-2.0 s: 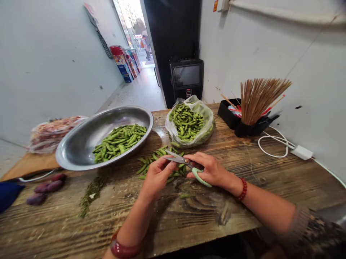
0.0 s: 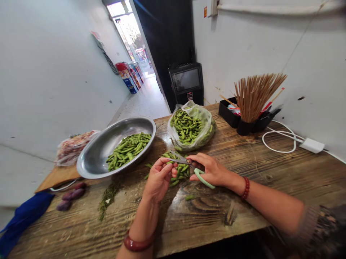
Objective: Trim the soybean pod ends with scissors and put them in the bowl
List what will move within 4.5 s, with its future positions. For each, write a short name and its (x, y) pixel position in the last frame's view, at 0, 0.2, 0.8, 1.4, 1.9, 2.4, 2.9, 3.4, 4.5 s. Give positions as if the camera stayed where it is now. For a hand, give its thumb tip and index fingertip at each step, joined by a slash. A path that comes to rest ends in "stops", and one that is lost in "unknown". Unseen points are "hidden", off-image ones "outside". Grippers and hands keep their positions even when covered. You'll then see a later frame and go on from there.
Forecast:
green soybean pod: (170, 163) (170, 165) (170, 164) (154, 161) hidden hidden hidden hidden hidden
green soybean pod: hidden hidden hidden hidden (170, 171) (169, 161) (169, 167) stops
left hand: (174, 165)/(170, 163) (177, 166)/(174, 164) (175, 166)/(174, 164) (153, 160)/(154, 158) (175, 171)/(173, 174) (172, 164)/(173, 163) (177, 167)/(179, 166) (177, 168)/(179, 167) (177, 167)/(176, 163)
right hand: (191, 181)/(187, 159) (191, 183)/(186, 161) (191, 180)/(186, 162) (192, 174)/(190, 159) (192, 174)/(189, 159) (191, 176)/(188, 159) (192, 182)/(186, 163) stops

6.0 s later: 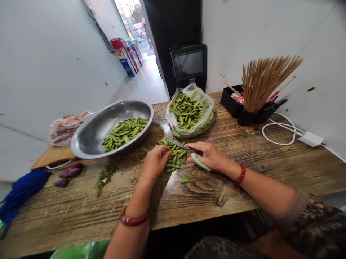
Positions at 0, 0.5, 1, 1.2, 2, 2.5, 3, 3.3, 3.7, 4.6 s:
green soybean pod: (167, 151) (165, 150) (168, 150) (167, 151) (165, 151) (163, 144) (165, 145) (167, 146) (168, 146) hidden
left hand: (170, 152)/(171, 153) (172, 151)/(172, 151) (172, 150)/(174, 150) (174, 151)/(176, 150) (174, 152)/(175, 152) (164, 146)/(162, 144) (166, 147)/(163, 145) (168, 148)/(165, 146) (169, 150)/(166, 146) (177, 159)/(176, 158)

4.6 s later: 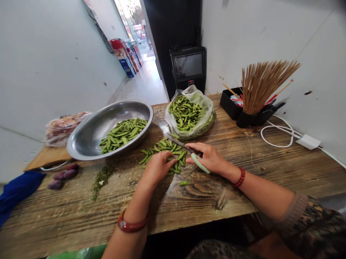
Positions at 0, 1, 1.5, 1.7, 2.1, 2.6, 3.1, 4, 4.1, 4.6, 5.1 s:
green soybean pod: hidden hidden (170, 159) (156, 153) (178, 159) (164, 155) (164, 155) (165, 155) (164, 155) (160, 153) (162, 151)
left hand: (176, 161)/(175, 160) (176, 162)/(177, 163) (176, 161)/(177, 162) (167, 150)/(166, 152) (185, 158)/(182, 162) (176, 154)/(173, 155) (175, 154)/(173, 152) (175, 154)/(174, 152) (174, 154)/(174, 153) (171, 151)/(169, 150) (169, 151)/(166, 147)
right hand: (186, 162)/(185, 147) (188, 158)/(187, 145) (188, 159)/(186, 145) (187, 160)/(185, 146) (183, 166)/(181, 151) (185, 164)/(183, 148) (185, 170)/(181, 147) (185, 170)/(181, 150) (185, 170)/(181, 150) (185, 164)/(183, 148) (185, 167)/(182, 146)

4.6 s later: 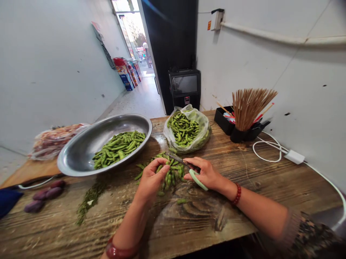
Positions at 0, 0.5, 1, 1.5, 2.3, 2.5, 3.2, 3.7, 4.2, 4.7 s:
green soybean pod: (161, 168) (162, 166) (164, 163) (154, 169) hidden hidden hidden hidden hidden hidden
green soybean pod: hidden hidden hidden hidden (167, 172) (163, 168) (166, 169) (158, 166) (162, 167) (163, 166)
left hand: (171, 166)/(169, 165) (169, 165)/(166, 162) (168, 164)/(166, 163) (157, 160)/(159, 164) (175, 173)/(172, 174) (173, 169)/(168, 169) (175, 171)/(175, 169) (169, 166)/(167, 165) (171, 167)/(167, 166) (171, 168)/(168, 165)

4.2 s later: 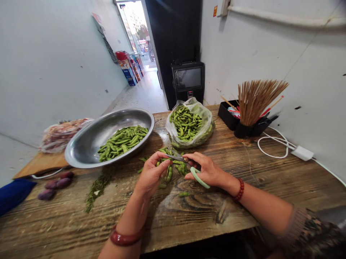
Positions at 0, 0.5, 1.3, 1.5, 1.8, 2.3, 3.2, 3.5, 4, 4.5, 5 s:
green soybean pod: (164, 160) (164, 160) (118, 129) hidden hidden hidden hidden hidden hidden hidden hidden
left hand: (172, 161)/(168, 160) (172, 161)/(169, 159) (131, 125)/(130, 125) (131, 127)/(129, 123) (149, 160)/(151, 161) (173, 160)/(177, 157) (168, 158)/(167, 156) (170, 160)/(169, 157) (171, 161)/(171, 156) (168, 158)/(169, 156) (174, 160)/(176, 160)
right hand: (186, 179)/(183, 157) (187, 179)/(183, 160) (188, 169)/(187, 155) (188, 169)/(187, 154) (188, 169)/(186, 155) (188, 168)/(186, 154) (187, 175)/(184, 157) stops

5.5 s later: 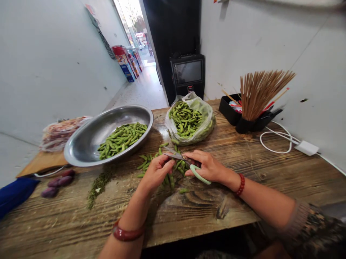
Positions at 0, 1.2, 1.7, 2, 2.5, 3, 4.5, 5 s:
green soybean pod: hidden (166, 158) (165, 153) (165, 157) (166, 158) (162, 152) (166, 155) (154, 157)
left hand: (175, 162)/(180, 160) (173, 161)/(172, 160) (169, 154)/(171, 154) (173, 158)/(175, 156) (174, 159)/(176, 158) (167, 155)/(166, 153) (170, 155)/(168, 157) (156, 153)/(155, 152)
right hand: (186, 176)/(182, 157) (187, 168)/(185, 153) (186, 171)/(184, 154) (186, 175)/(182, 155) (186, 174)/(183, 157) (186, 170)/(184, 153) (186, 173)/(184, 154) (187, 168)/(185, 153)

